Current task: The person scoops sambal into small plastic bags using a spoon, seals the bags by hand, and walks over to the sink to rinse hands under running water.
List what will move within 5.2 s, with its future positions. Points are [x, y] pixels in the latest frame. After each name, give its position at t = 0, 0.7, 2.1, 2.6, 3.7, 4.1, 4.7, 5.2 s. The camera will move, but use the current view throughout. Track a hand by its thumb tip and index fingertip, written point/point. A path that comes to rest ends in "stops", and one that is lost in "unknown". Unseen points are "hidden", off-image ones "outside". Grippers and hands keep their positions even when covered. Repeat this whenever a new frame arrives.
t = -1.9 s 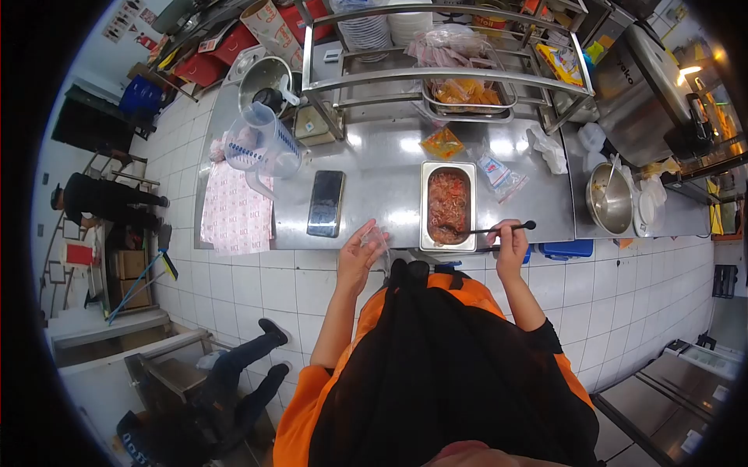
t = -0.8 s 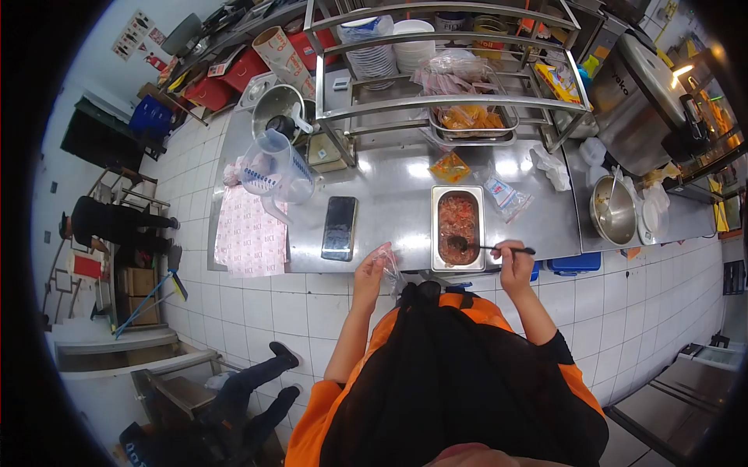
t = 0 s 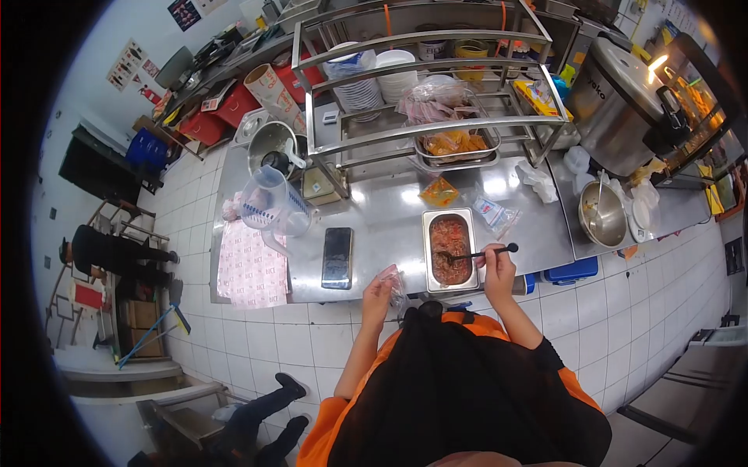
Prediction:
black long-handled spoon: [477, 255] [480, 279] [477, 282] [479, 280] [484, 283] [480, 280] [487, 264] [486, 269]
small clear plastic bag: [394, 285] [397, 277] [385, 285] [385, 285] [381, 287] [378, 288] [381, 284] [391, 287]
left hand: [391, 280]/[394, 269] [398, 277]/[396, 258] [370, 287]/[380, 259] [373, 285]/[383, 260] [374, 289]/[379, 264] [371, 291]/[376, 265] [387, 290]/[378, 266] [397, 295]/[386, 268]
right hand: [489, 251]/[484, 252] [485, 279]/[484, 281] [484, 281]/[483, 283] [487, 279]/[486, 280] [496, 283]/[493, 282] [489, 277]/[486, 279] [497, 258]/[491, 261] [500, 262]/[493, 265]

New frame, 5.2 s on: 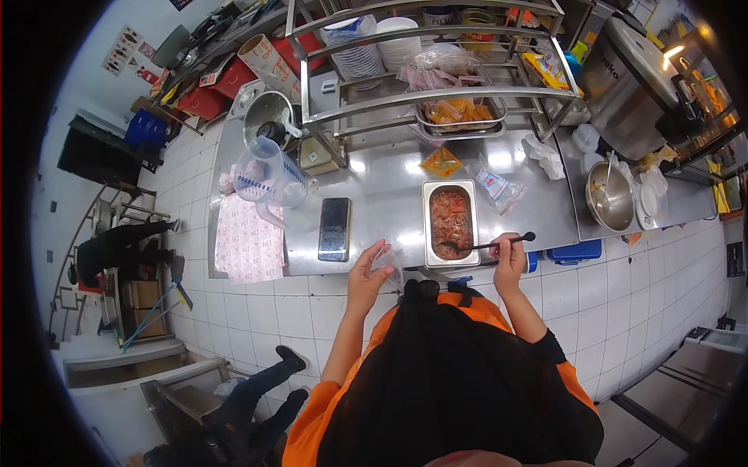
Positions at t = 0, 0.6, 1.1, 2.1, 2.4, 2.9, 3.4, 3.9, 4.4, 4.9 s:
black long-handled spoon: [487, 245] [496, 228] [484, 244] [490, 223] [495, 217] [496, 215] [485, 213] [487, 237] [496, 218] [489, 217]
right hand: [503, 239]/[496, 241] [515, 224]/[508, 226] [500, 240]/[494, 243] [511, 216]/[505, 218] [515, 208]/[508, 211] [513, 206]/[505, 211] [496, 204]/[491, 208] [495, 232]/[492, 236] [516, 211]/[509, 213] [504, 205]/[499, 210]

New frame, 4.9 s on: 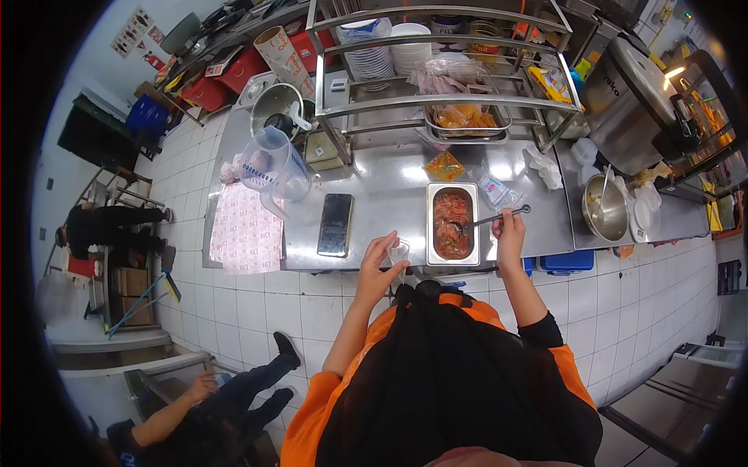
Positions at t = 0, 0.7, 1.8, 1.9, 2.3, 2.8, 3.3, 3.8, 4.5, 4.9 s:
small clear plastic bag: [399, 251] [399, 252] [399, 254] [399, 254] [398, 251] [403, 255] [395, 254] [392, 250] [401, 244] [406, 238]
left hand: [408, 265]/[396, 234] [407, 265]/[397, 232] [408, 265]/[400, 234] [408, 266]/[400, 234] [408, 265]/[399, 233] [411, 266]/[403, 236] [404, 265]/[394, 234] [403, 262]/[389, 230] [408, 256]/[400, 223] [415, 248]/[406, 216]

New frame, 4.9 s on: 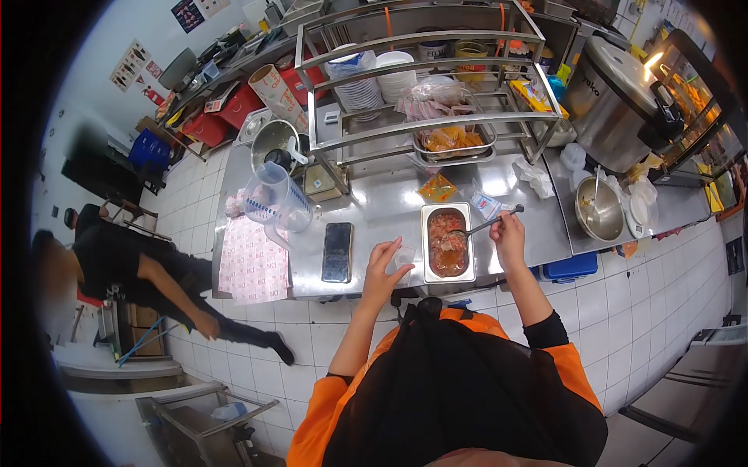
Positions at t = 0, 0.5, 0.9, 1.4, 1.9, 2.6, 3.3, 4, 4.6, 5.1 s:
black long-handled spoon: [486, 224] [488, 182] [494, 184] [475, 178] [441, 173] [411, 153] [401, 142] [420, 147] [404, 169] [405, 184]
small clear plastic bag: [402, 259] [445, 224] [446, 227] [449, 222] [446, 216] [445, 202] [439, 183] [430, 179] [418, 191] [412, 200]
left hand: [412, 268]/[401, 239] [452, 237]/[440, 211] [457, 234]/[444, 205] [460, 230]/[445, 198] [463, 220]/[446, 190] [462, 204]/[449, 181] [455, 184]/[431, 154] [446, 186]/[422, 158] [434, 192]/[407, 165] [426, 198]/[404, 174]
right hand: [504, 212]/[499, 217] [512, 168]/[508, 173] [523, 163]/[518, 169] [482, 158]/[487, 160] [441, 158]/[454, 155] [418, 154]/[429, 147] [404, 137]/[418, 131] [425, 120]/[438, 118] [409, 165]/[417, 157] [410, 179]/[412, 167]

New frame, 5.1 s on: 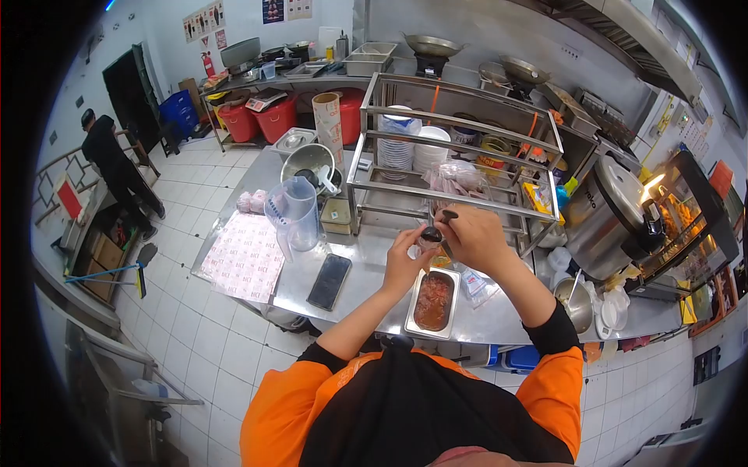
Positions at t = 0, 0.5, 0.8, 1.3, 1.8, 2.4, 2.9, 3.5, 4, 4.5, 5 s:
black long-handled spoon: [438, 226] [441, 230] [454, 228] [502, 241] [436, 266] stops
small clear plastic bag: [423, 251] [420, 257] [424, 249] [420, 240] [433, 264] [421, 275] [427, 289] [418, 294] [463, 315] [522, 284] [522, 284]
pack of plastic bags with blue label: [476, 286] [476, 286] [476, 286] [476, 286] [476, 286] [476, 286] [476, 286] [476, 286] [476, 286] [476, 286] [456, 261]
left hand: [435, 252]/[424, 228] [434, 257]/[422, 232] [433, 255]/[422, 229] [423, 246]/[414, 222] [422, 237]/[441, 236] [420, 255]/[425, 256] [429, 272]/[431, 274] [417, 277]/[422, 279] [464, 306]/[468, 305] [354, 280]/[357, 281] [353, 289]/[357, 288]
right hand: [438, 227]/[443, 218] [446, 228]/[449, 224] [455, 229]/[457, 224] [530, 242]/[523, 241] [455, 253]/[456, 247] [443, 261]/[447, 260] [438, 275]/[442, 272] [447, 286]/[450, 285] [504, 284]/[506, 282] [493, 300]/[492, 295] [473, 272]/[475, 270]

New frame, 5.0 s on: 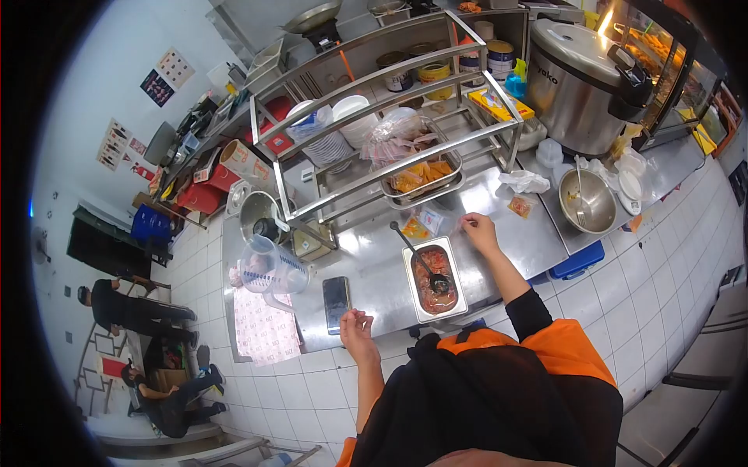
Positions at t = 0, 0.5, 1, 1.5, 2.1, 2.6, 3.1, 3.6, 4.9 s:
pack of plastic bags with blue label: [439, 219] [452, 225] [412, 294] [376, 295] [371, 292] [376, 292] [342, 242] [369, 246] [369, 246]
small clear plastic bag: hidden hidden hidden hidden [405, 284] [404, 297] [496, 219] [503, 202] [599, 253]
black smartphone: [337, 302] [337, 302] [337, 302] [337, 302] [337, 302] [337, 302] [337, 302] [337, 297] [352, 314]
left hand: [349, 316]/[353, 312] [360, 300]/[364, 296] [389, 276]/[391, 259] [342, 280]/[342, 280] [325, 298]/[334, 291] [328, 306]/[339, 302] [304, 266]/[308, 261] [343, 311]/[313, 307] [341, 315]/[318, 303]
right hand: [462, 222]/[464, 217] [467, 227]/[472, 213] [430, 289]/[428, 273] [424, 293]/[417, 290] [418, 285]/[395, 283] [392, 304]/[391, 295] [479, 230]/[480, 228] [497, 205]/[502, 208] [594, 253]/[610, 244]

